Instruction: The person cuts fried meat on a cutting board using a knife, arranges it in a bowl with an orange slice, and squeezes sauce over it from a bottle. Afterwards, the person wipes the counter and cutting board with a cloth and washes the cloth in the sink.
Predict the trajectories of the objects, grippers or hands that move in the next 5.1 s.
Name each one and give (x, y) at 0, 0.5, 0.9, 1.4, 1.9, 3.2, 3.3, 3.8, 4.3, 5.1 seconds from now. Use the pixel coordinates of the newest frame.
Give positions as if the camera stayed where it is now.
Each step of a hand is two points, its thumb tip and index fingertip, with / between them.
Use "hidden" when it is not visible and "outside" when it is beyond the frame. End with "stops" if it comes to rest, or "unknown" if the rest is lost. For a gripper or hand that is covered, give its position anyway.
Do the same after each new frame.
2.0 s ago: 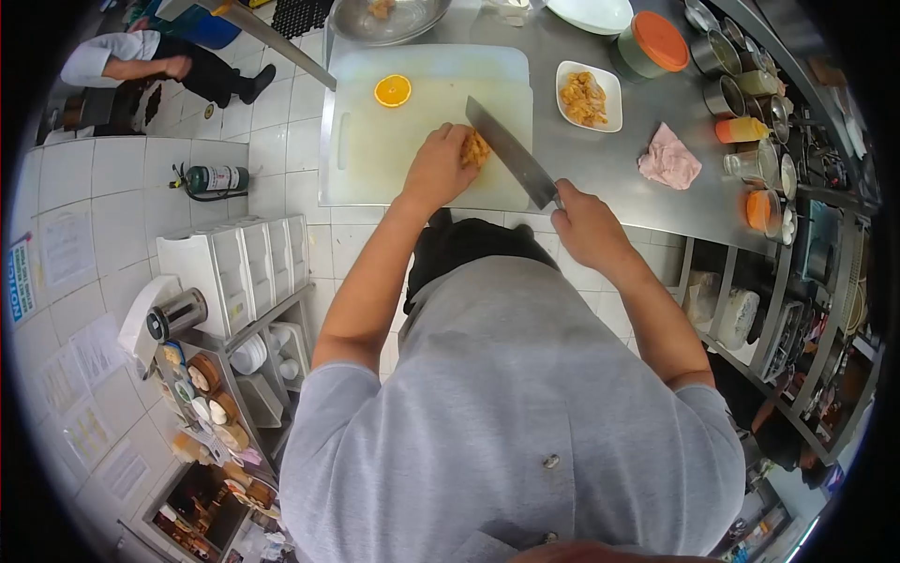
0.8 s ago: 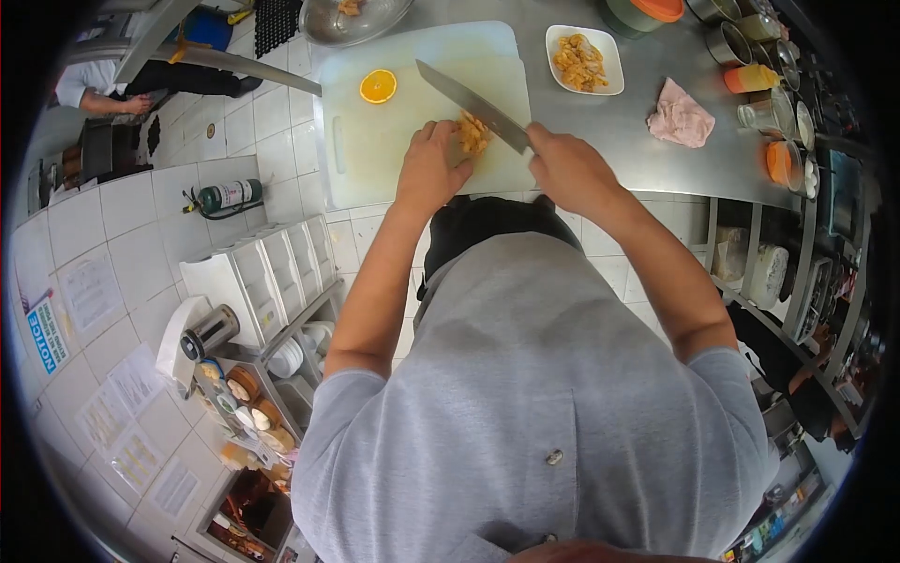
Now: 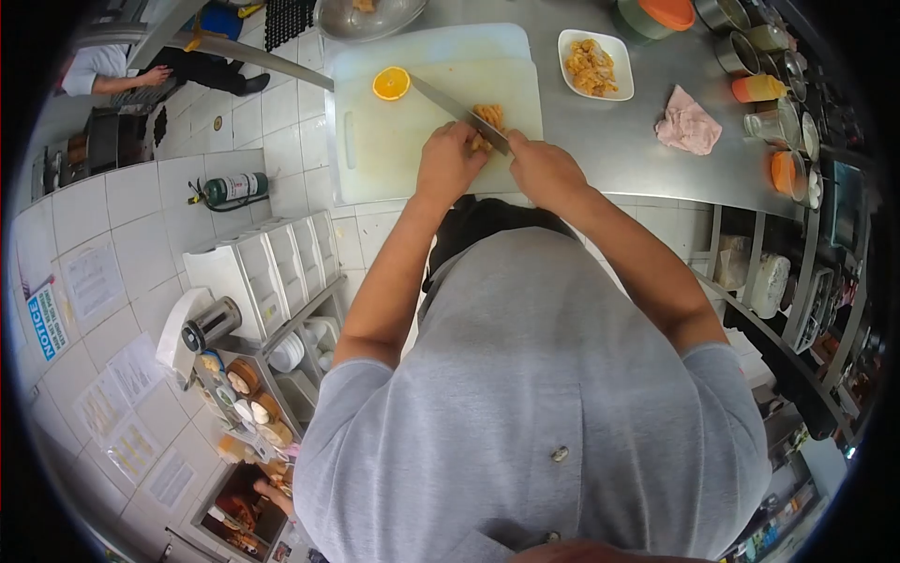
steel cleaver: (467, 115) (491, 118) (557, 132) (541, 170) (646, 182) (472, 121) stops
pale pink cloth: (688, 122) (688, 122) (688, 122) (688, 122) (688, 122) (677, 119) (673, 114) (577, 176) (621, 112) (698, 146)
chopped fried meat: (487, 125) (483, 120) (483, 120) (572, 90) (638, 76) (592, 65) stops
small fried meat scrap: hidden (383, 34) (365, 10) (365, 10) (365, 10) (365, 10) (365, 10) (365, 10) (365, 10) hidden
left hand: (480, 152)/(470, 139) (379, 41)/(365, 36) (447, 44)/(428, 27) (556, 102)/(551, 76) (642, 79)/(642, 52) (344, 240)/(328, 233) (349, 248)/(333, 240) (400, 308)/(393, 309) (534, 241)/(524, 230) (424, 94)/(401, 80)
right hand: (522, 162)/(520, 146) (547, 178)/(547, 163) (586, 190)/(583, 178) (585, 206)/(575, 196) (689, 249)/(681, 236) (687, 136)/(691, 121) (671, 127)/(681, 111) (620, 186)/(606, 179) (646, 136)/(637, 118) (643, 165)/(645, 141)

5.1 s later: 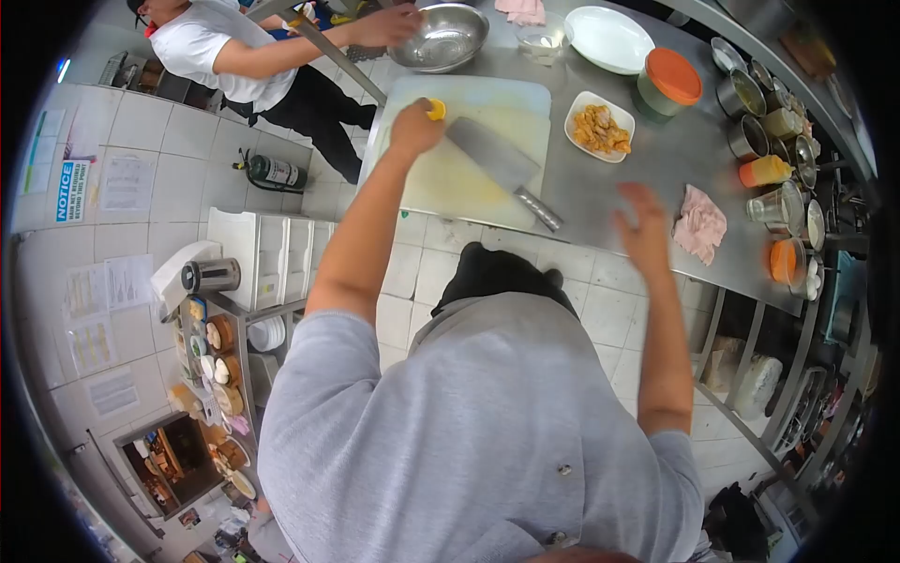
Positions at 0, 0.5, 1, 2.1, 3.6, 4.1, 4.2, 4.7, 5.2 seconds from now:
steel cleaver: (501, 163) (501, 163) (501, 163) (501, 163) (484, 134) (543, 161) (516, 174) (537, 211) (473, 189)
orange slice: (436, 108) (440, 110) (528, 113) (599, 131) stops
left hand: (450, 123)/(437, 109) (426, 118)/(426, 109) (503, 107)/(509, 98) (509, 96)/(515, 80) (287, 247)/(286, 244) (294, 306)/(292, 303) (299, 295)/(297, 291) (269, 275)/(269, 270) (278, 308)/(280, 310)
right hand: (620, 212)/(624, 189) (452, 119)/(454, 106) (527, 127)/(529, 122) (670, 170)/(673, 158) (509, 161)/(515, 154) (553, 214)/(564, 213) (524, 231)/(531, 231) (509, 253)/(514, 255) (458, 229)/(461, 241)

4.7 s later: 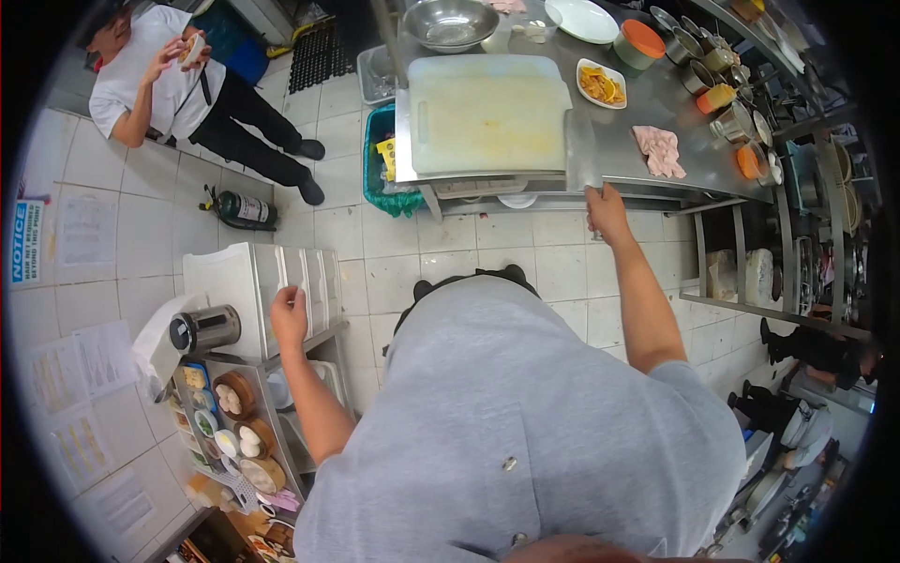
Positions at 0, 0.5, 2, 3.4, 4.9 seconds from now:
steel cleaver: (582, 153) (526, 142) (393, 185) (534, 106) (534, 106)
pale pink cloth: (658, 151) (658, 151) (658, 151) (625, 145) (740, 165)
left hand: (303, 290)/(298, 286) (302, 344)/(304, 346) (318, 300)/(310, 289) (645, 125)/(643, 120) (606, 97)/(590, 92)
right hand: (581, 186)/(581, 191) (533, 174)/(536, 186) (438, 219)/(427, 200) (660, 134)/(656, 119) (729, 95)/(731, 80)

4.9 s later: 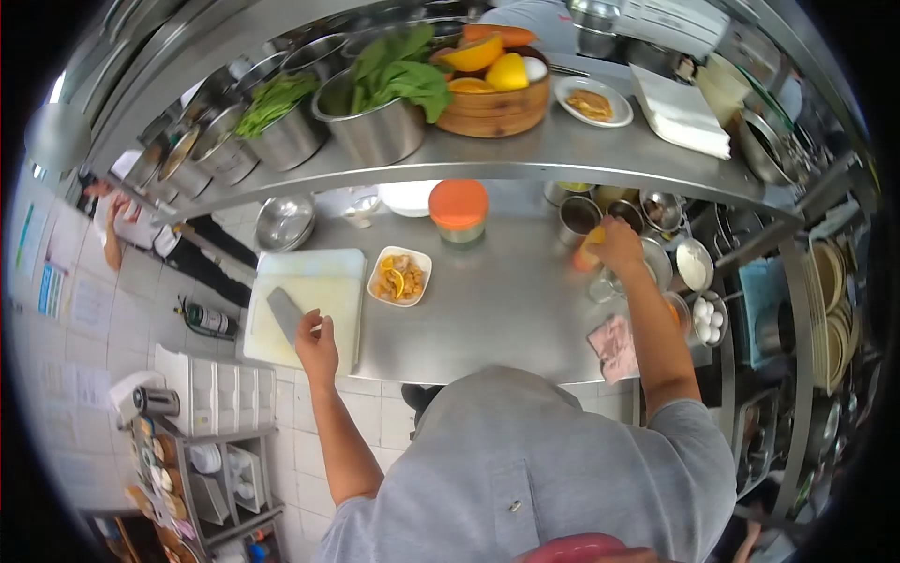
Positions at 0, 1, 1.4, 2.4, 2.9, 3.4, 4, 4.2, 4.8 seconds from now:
orange slice: (394, 277) (394, 277) (396, 277) (363, 408) (297, 500) (260, 547) (241, 559) (232, 560) outside
square white bowl: (399, 276) (400, 275) (401, 275) (365, 402) (300, 491) (261, 543) (243, 556) (233, 556) outside
orange sauce squeeze bottle: (591, 248) (533, 311) (538, 328) (411, 319) (297, 386) (183, 442) (178, 508) (203, 491) (204, 500)
chopped fried meat: (399, 279) (399, 279) (399, 277) (365, 406) (302, 495) (261, 543) (241, 556) (231, 557) outside
left hand: (328, 318)/(321, 312) (369, 259)/(371, 253) (380, 259)/(386, 247) (339, 427)/(347, 425) (296, 520)/(301, 517) (264, 562)/(269, 559) outside outside outside
right hand: (594, 246)/(605, 217) (513, 330)/(524, 303) (518, 345)/(530, 317) (395, 360)/(390, 317) (288, 426)/(269, 396) (182, 463)/(168, 451) (181, 526)/(171, 519) (204, 510)/(194, 502) (207, 522)/(197, 512)

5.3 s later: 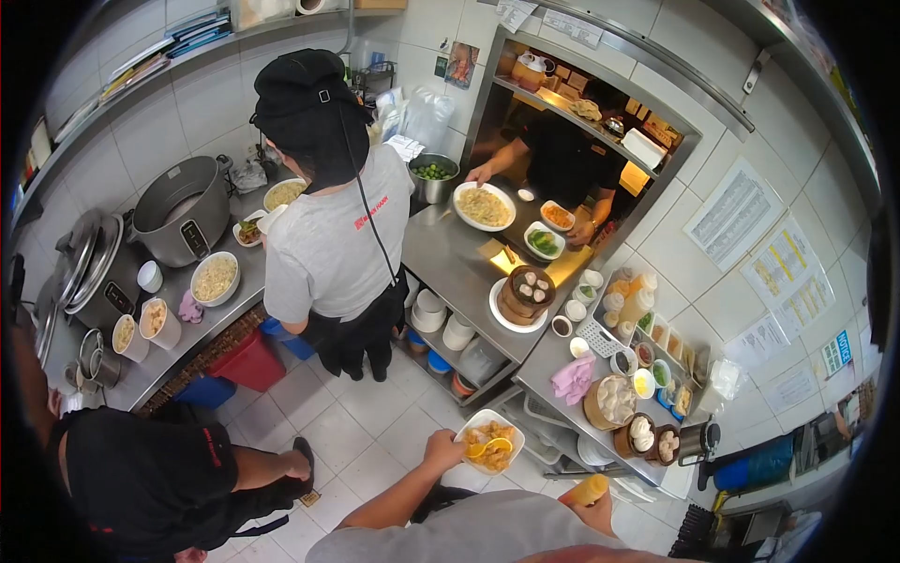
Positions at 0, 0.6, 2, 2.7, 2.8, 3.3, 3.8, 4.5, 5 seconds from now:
orange slice: (488, 446) (484, 444) (535, 442) (537, 442) (536, 445) (533, 452) (529, 448) (537, 450) (523, 442)
square white bowl: (489, 442) (485, 438) (539, 440) (540, 439) (540, 442) (537, 448) (539, 450) (541, 447) (529, 439)
orange sauce squeeze bottle: (585, 493) (588, 503) (571, 475) (594, 461) (594, 457) (577, 460) (563, 457) (577, 476) (568, 452)
chopped fried meat: (489, 445) (484, 442) (538, 443) (539, 442) (539, 445) (535, 452) (533, 456) (538, 450) (528, 442)
left hand: (463, 443)/(460, 443) (457, 441)/(455, 442) (518, 425)/(516, 427) (518, 426)/(517, 427) (518, 429)/(517, 429) (518, 434)/(514, 435) (520, 435)/(515, 435) (520, 433)/(516, 435) (509, 428)/(506, 429)
right hand: (569, 506)/(586, 486) (571, 514)/(591, 497) (583, 493)/(587, 467) (611, 476)/(609, 461) (609, 472)/(608, 459) (600, 469)/(598, 460) (583, 467)/(584, 458) (599, 484)/(598, 476) (588, 465)/(586, 459)

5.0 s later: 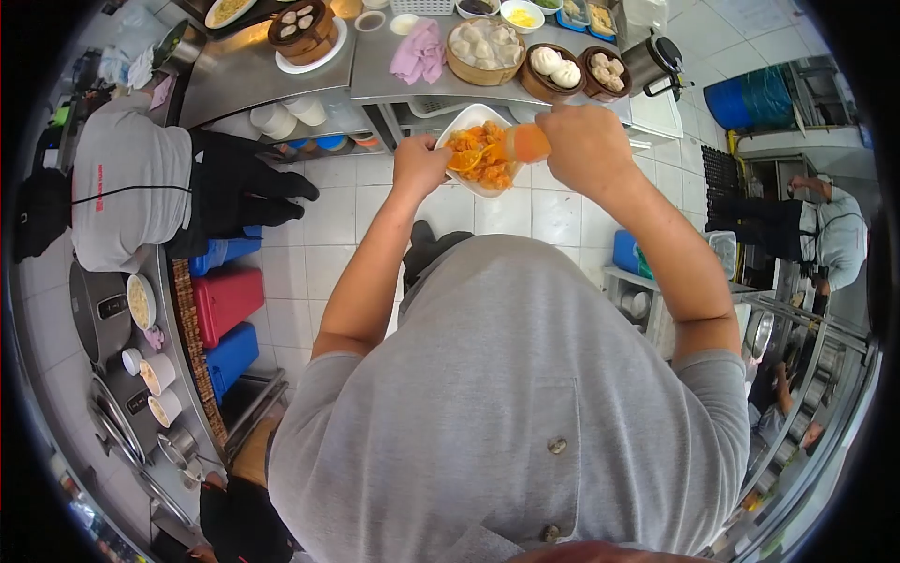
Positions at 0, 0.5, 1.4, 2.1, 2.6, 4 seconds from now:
orange slice: (475, 156) (416, 120) hidden hidden hidden hidden
square white bowl: (478, 149) (416, 118) (366, 60) stops
pale pink cloth: hidden hidden (641, 501) (641, 501) (641, 501) (694, 408)
orange sauce squeeze bottle: (527, 142) (498, 109) (638, 394) (684, 445) (672, 475) (680, 481)
chopped fried meat: (480, 153) (416, 121) (372, 65) hidden hidden hidden
left hand: (446, 151)/(446, 155) (382, 127)/(386, 130) (391, 183)/(386, 189) (590, 266)/(584, 270) (668, 331)/(664, 328) (572, 313)/(570, 302)
right hand: (563, 148)/(557, 141) (495, 139)/(499, 103) (640, 390)/(650, 397) (691, 443)/(687, 452) (676, 473)/(671, 482) (691, 404)/(697, 401)

